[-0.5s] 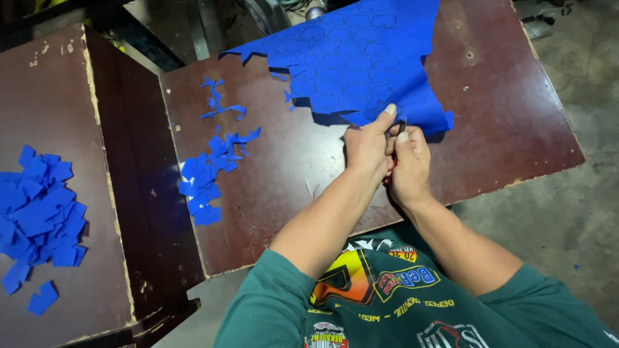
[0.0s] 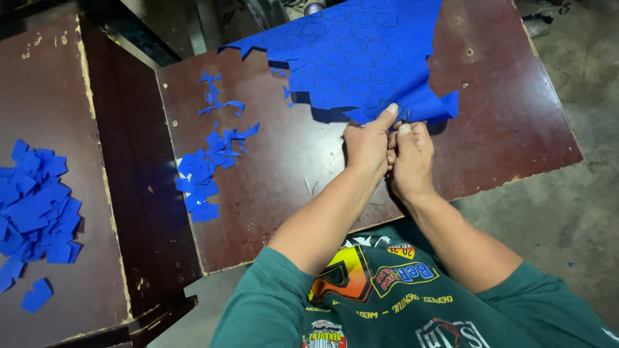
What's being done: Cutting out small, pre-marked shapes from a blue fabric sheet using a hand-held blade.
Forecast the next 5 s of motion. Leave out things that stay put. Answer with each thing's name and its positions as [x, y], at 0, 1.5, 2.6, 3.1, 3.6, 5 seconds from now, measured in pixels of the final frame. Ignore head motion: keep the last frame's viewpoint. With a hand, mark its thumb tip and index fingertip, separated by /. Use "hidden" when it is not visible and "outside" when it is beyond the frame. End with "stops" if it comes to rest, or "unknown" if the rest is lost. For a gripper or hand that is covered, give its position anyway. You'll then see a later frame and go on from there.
blue marked fabric sheet: [363, 56] [363, 59] [366, 61] [364, 64] [365, 65] [344, 80]
small cutting blade: [401, 127] [403, 122] [402, 126] [398, 129] [396, 131] [357, 135]
left hand: [396, 108]/[395, 121] [396, 113]/[381, 113] [394, 120]/[383, 116] [390, 125]/[378, 123] [389, 133]/[377, 127] [325, 155]/[325, 153]
right hand: [401, 125]/[390, 130] [404, 128]/[393, 133] [402, 133]/[392, 138] [400, 136]/[391, 139] [400, 139]/[394, 145] [360, 142]/[355, 144]

